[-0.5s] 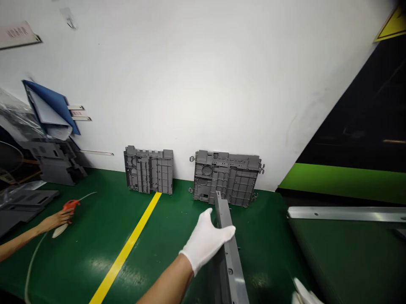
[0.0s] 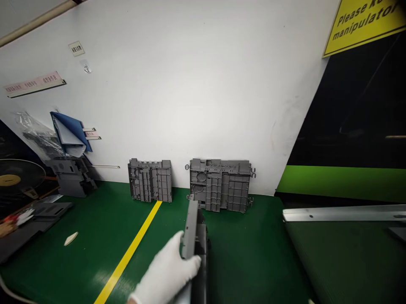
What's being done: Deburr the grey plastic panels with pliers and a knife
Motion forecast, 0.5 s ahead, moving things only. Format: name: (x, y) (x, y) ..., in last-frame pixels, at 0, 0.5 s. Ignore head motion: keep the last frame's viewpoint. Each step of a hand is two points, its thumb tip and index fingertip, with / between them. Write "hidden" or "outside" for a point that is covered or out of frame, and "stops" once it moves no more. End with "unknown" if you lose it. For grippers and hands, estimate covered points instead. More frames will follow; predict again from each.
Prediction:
grey plastic panel: (193, 253) (207, 263)
left hand: (195, 253)/(187, 233) (214, 284)/(206, 238)

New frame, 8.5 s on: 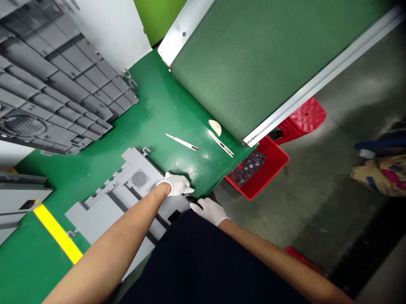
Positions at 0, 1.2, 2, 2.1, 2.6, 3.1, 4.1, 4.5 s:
grey plastic panel: (124, 213) (123, 215) (116, 214) (116, 214) (117, 214) (116, 214) (118, 218) (118, 217)
small grey plastic hook: (71, 234) (67, 241) (62, 242) (62, 241) (62, 242) (59, 245) stops
left hand: (196, 190)/(184, 192) (195, 192)/(184, 194) (194, 193)/(185, 195) (194, 193)/(184, 194) (188, 195)/(186, 194) (186, 196)/(186, 193) (183, 193)/(182, 194) (185, 191)/(183, 193)

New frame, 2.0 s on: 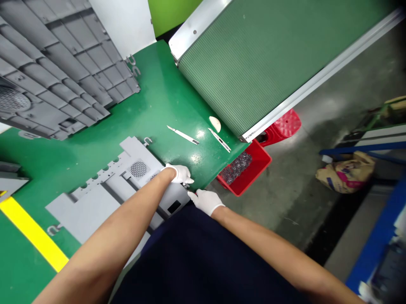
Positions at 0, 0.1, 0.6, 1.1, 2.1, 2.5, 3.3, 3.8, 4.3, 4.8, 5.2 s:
grey plastic panel: (114, 203) (115, 202) (116, 202) (115, 202) (118, 205) (118, 205) (137, 197) (122, 208) (133, 197) (131, 190) (130, 193)
black and red pliers: (191, 190) (191, 190) (190, 189) (189, 187) (191, 188) (190, 188) (207, 187) (180, 172) (153, 152) stops
small grey plastic hook: (53, 230) (53, 229) (54, 230) (52, 232) (53, 233) (55, 233) hidden hidden (97, 247) (100, 235) (96, 239)
left hand: (195, 183)/(185, 185) (194, 183)/(185, 184) (189, 185)/(187, 185) (188, 185)/(186, 184) (185, 183)/(183, 184) (186, 181)/(184, 183) (166, 129)/(158, 128) (154, 136)/(145, 144) (155, 141)/(144, 146) (152, 138)/(148, 143) (152, 137)/(149, 143)
right hand: (189, 193)/(197, 199) (189, 193)/(198, 198) (189, 192)/(197, 196) (188, 191)/(197, 196) (190, 191)/(197, 194) (189, 192)/(196, 195) (204, 193)/(203, 194) (187, 183)/(182, 178) (148, 154)/(158, 160) stops

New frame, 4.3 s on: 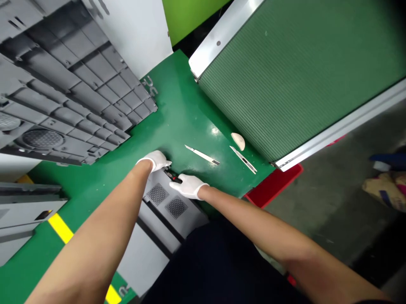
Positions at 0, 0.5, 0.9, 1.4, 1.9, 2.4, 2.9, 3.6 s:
black and red pliers: (174, 177) (173, 177) (172, 176) (173, 176) (172, 175) (172, 175) (172, 176) (215, 188)
left hand: (175, 164)/(164, 168) (172, 164)/(168, 166) (172, 163)/(169, 166) (173, 163)/(168, 166) (171, 163)/(167, 166) (170, 161)/(166, 164) (168, 160)/(163, 165) (195, 165)/(191, 171)
right hand: (169, 184)/(178, 184) (168, 182)/(179, 182) (168, 179)/(178, 182) (168, 178)/(181, 182) (166, 178)/(179, 182) (167, 176)/(179, 181) (166, 177)/(179, 181) (220, 187)/(216, 202)

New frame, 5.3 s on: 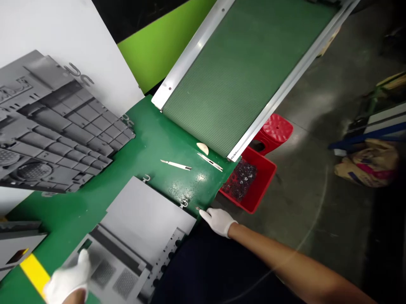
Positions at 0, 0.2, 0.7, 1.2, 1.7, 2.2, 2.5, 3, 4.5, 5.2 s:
grey plastic panel: (130, 245) (133, 244) (144, 234) (145, 233) (143, 236) (140, 238) (141, 238) (144, 222) (136, 213) (134, 215)
black and red pliers: (200, 210) (194, 213) (192, 209) (192, 210) (191, 211) (189, 210) (189, 210) hidden (155, 188) (154, 188)
small grey plastic hook: (185, 203) (185, 202) (185, 205) (186, 205) (185, 204) (184, 202) (184, 202) (231, 186) hidden hidden
small grey plastic hook: (146, 178) (148, 177) (152, 176) (154, 177) (153, 178) (152, 178) (154, 179) (157, 174) (148, 175) (148, 177)
left hand: (101, 243)/(92, 254) (162, 204)/(162, 202) (189, 200)/(177, 208) (190, 200)/(178, 210) (188, 201)/(185, 204) (188, 201)/(184, 204) (189, 199)/(185, 202) (229, 179)/(229, 186) (155, 176)/(153, 182) (155, 177)/(153, 183)
right hand: (202, 212)/(209, 221) (194, 215)/(203, 220) (191, 212)/(198, 216) (190, 216)/(199, 216) (188, 216)/(198, 217) (189, 213)/(196, 215) (186, 214)/(197, 215) (201, 209)/(205, 218) (152, 189)/(163, 197) (151, 189)/(163, 198)

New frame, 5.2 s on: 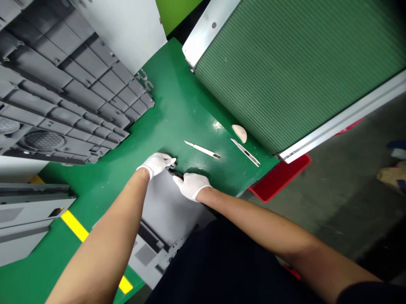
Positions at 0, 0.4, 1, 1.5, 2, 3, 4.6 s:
grey plastic panel: (162, 221) (162, 220) (162, 218) (162, 218) (161, 218) (160, 219) (158, 200)
small grey plastic hook: (172, 165) (172, 164) (172, 164) (172, 164) (171, 165) (170, 164) (326, 204)
left hand: (178, 160)/(174, 165) (178, 160)/(174, 165) (177, 161)/(174, 165) (178, 162)/(173, 165) (177, 162)/(173, 164) (176, 162)/(172, 164) (275, 175)/(268, 179)
right hand: (174, 176)/(185, 184) (174, 175)/(185, 183) (173, 175)/(183, 181) (173, 175)/(184, 182) (172, 175)/(182, 181) (172, 175)/(182, 181) (225, 196)/(224, 200)

